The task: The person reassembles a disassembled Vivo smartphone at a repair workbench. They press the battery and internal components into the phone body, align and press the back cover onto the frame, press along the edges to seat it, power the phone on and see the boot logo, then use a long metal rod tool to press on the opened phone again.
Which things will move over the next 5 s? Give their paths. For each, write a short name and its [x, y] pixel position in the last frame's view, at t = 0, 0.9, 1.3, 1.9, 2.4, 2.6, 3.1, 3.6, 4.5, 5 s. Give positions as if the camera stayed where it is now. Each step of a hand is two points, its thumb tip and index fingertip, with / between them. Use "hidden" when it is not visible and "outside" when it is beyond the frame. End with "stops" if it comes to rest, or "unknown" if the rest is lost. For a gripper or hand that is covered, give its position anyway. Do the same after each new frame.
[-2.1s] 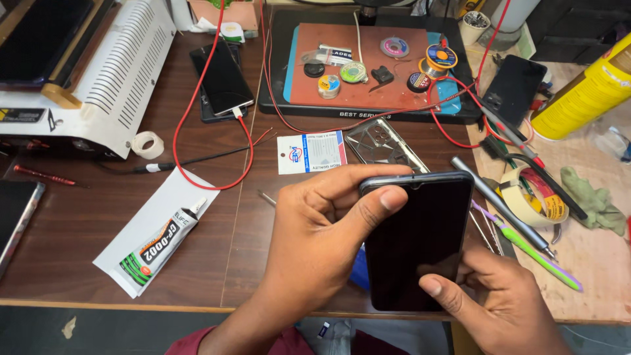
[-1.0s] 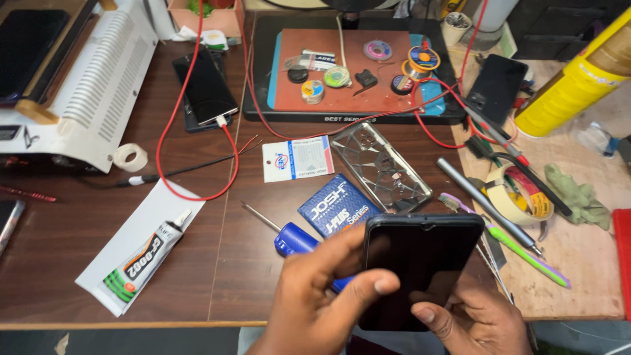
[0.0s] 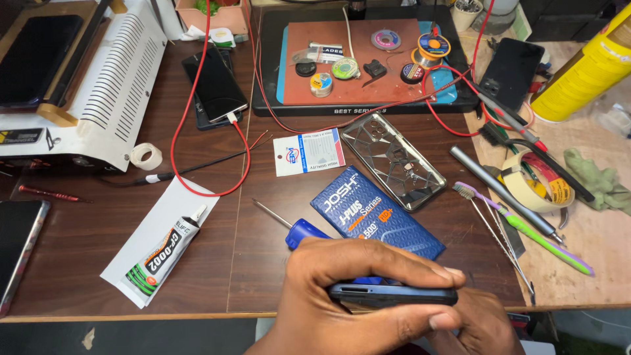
Vivo smartphone: [392, 300] [419, 279] [446, 259] [485, 264] [503, 267] [490, 263] [455, 246] [403, 287] [387, 290] [331, 300]
left hand: [445, 322]/[442, 285] [449, 284]/[458, 242] [403, 289]/[404, 247] [440, 318]/[421, 270] [447, 308]/[430, 271] [451, 317]/[414, 244] [432, 301]/[412, 247] [404, 299]/[411, 259] [367, 273]/[382, 255] [328, 279]/[345, 270]
right hand: [430, 321]/[425, 298] [453, 290]/[428, 272] [439, 308]/[438, 288] [457, 298]/[442, 278] [467, 301]/[451, 286] [467, 297]/[447, 269] [472, 292]/[446, 267] [430, 347]/[420, 301] [415, 322]/[396, 281] [387, 344]/[376, 324]

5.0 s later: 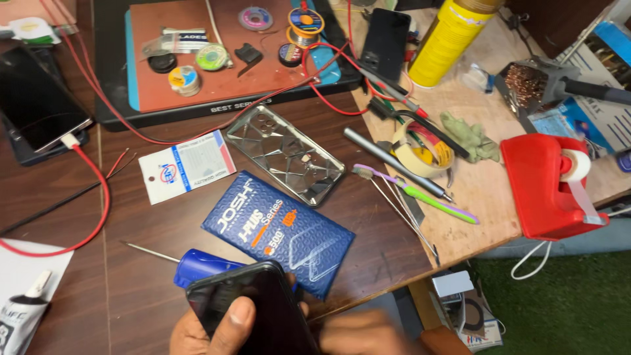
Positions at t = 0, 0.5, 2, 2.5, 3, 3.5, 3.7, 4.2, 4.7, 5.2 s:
Vivo smartphone: [258, 320] [310, 328] [328, 332] [332, 331] [332, 332] [333, 335] [332, 336] outside outside outside
flat metal blade: [411, 204] [411, 204] [355, 318] [358, 302] [361, 302] [364, 302] [411, 296] [420, 310] [386, 349] [390, 348]
left hand: [248, 301]/[270, 281] [313, 309]/[313, 274] [347, 333]/[341, 297] [340, 337]/[345, 296] [336, 341]/[341, 296] [336, 346]/[342, 299] [328, 353]/[342, 303] outside/[356, 337] outside/[363, 351] outside/[363, 350]
right hand: [321, 351]/[310, 330] [454, 245]/[436, 219] [380, 333]/[380, 280] [379, 326]/[378, 265] [376, 319]/[380, 265] [380, 326]/[387, 268] [410, 311]/[417, 252] [454, 309]/[436, 270] [407, 338]/[397, 313] [422, 341]/[399, 349]

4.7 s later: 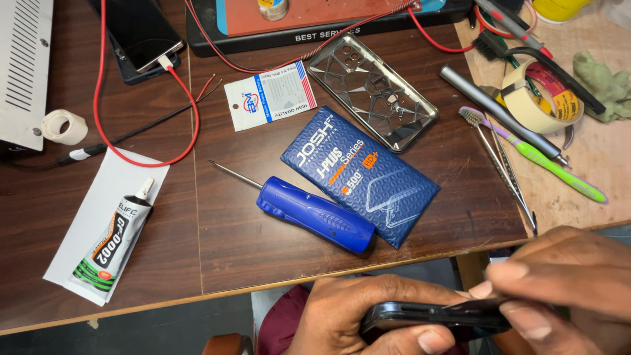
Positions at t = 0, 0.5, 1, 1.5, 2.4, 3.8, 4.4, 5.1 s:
Vivo smartphone: [434, 319] [433, 319] [430, 316] [434, 323] [434, 321] [420, 305] [412, 305] [353, 267]
flat metal blade: [485, 300] [473, 304] [457, 302] [460, 308] [541, 222] [483, 181] stops
left hand: [444, 338]/[453, 297] [443, 337]/[452, 297] [445, 332]/[450, 288] [440, 340]/[451, 303] [451, 338]/[455, 298] [448, 318]/[446, 269] [437, 323]/[435, 274] [312, 209]/[346, 201]
right hand: [502, 297]/[492, 269] [505, 307]/[476, 309] [504, 345]/[476, 293] [509, 354]/[471, 306] [541, 223]/[528, 198] [450, 285]/[463, 288] [489, 310]/[507, 275] [414, 259]/[350, 242]

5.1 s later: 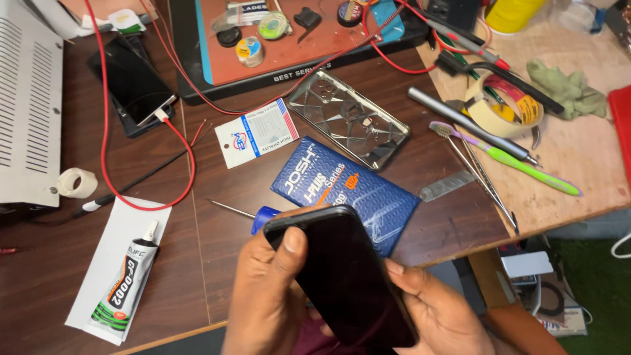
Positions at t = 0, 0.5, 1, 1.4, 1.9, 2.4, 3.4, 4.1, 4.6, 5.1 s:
Vivo smartphone: [343, 281] [365, 244] [377, 200] [366, 190] [362, 180] [359, 182] [359, 182] [356, 182] [350, 185] [377, 221]
left hand: [295, 231]/[330, 220] [323, 179]/[351, 194] [297, 106]/[355, 128] [273, 104]/[346, 128] [253, 98]/[340, 107] [242, 100]/[341, 106] [246, 98]/[343, 110] [245, 104]/[341, 117] [249, 101]/[339, 106] [341, 195]/[356, 172]
right hand: [401, 267]/[342, 258] [417, 220]/[339, 238] [423, 175]/[348, 190] [411, 162]/[343, 185] [408, 153]/[339, 172] [408, 155]/[339, 174] [408, 155]/[338, 174] [411, 159]/[336, 178] [409, 180]/[334, 188] [392, 249]/[375, 212]

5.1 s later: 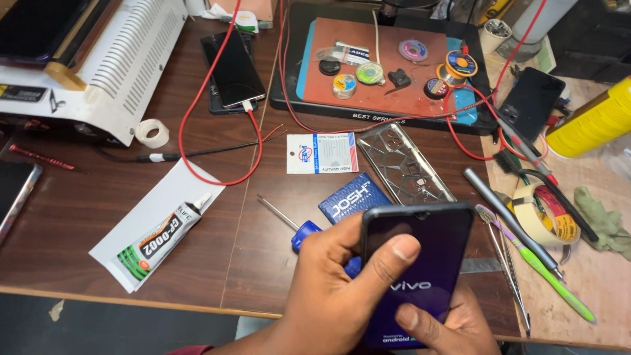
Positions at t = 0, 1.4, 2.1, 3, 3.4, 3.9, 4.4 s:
Vivo smartphone: [412, 278] [410, 298] [409, 279] [410, 287] [410, 290] [481, 274] [450, 265]
blue rotary tool with metal shaft: [314, 239] [314, 239] [314, 239] [314, 239] [314, 239] [338, 262] [270, 234]
left hand: [410, 246]/[422, 231] [391, 265]/[412, 252] [395, 296]/[395, 269] [396, 265]/[376, 293] [388, 256]/[372, 298] [392, 302]/[363, 248] [306, 276]/[292, 236]
right hand: [407, 308]/[398, 267] [407, 327]/[392, 285] [428, 305]/[391, 278] [424, 306]/[392, 283] [425, 308]/[394, 285] [490, 290]/[454, 263] [457, 288]/[429, 274]

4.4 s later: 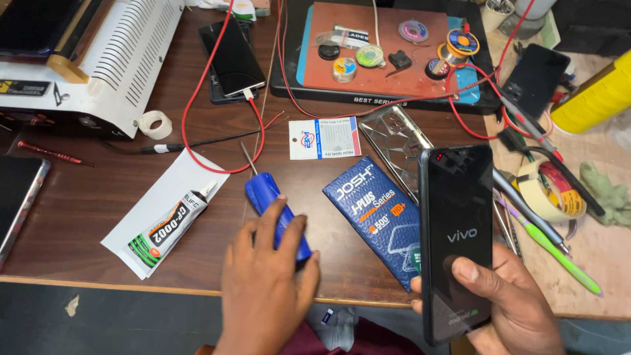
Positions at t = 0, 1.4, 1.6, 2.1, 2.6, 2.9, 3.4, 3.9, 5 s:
Vivo smartphone: [457, 242] [422, 249] [423, 248] [415, 217] [363, 235] [353, 234] [367, 240] [373, 243] [366, 244]
blue rotary tool with metal shaft: [277, 217] [260, 199] stops
blue JOSH J-Plus packet: [385, 219] [345, 241] [346, 241] [357, 241] [366, 219] stops
gray metal pen-shaped screwdriver: [525, 210] [525, 210] [525, 210] [525, 210] [525, 210] [525, 210] [525, 210] [503, 184] outside
left hand: [314, 258]/[299, 219] [365, 277]/[350, 247] [362, 262]/[352, 240] [336, 260]/[325, 223] [328, 267]/[303, 202] [327, 275]/[304, 196] [372, 278]/[357, 207] [389, 280]/[359, 213] [342, 232]/[351, 219]
right hand: [465, 264]/[437, 252] [435, 270]/[409, 258] [434, 267]/[410, 255] [418, 253]/[414, 224] [382, 269]/[374, 222] [364, 278]/[365, 220] [434, 214]/[438, 191] [465, 191]/[462, 179] [584, 202]/[599, 187]

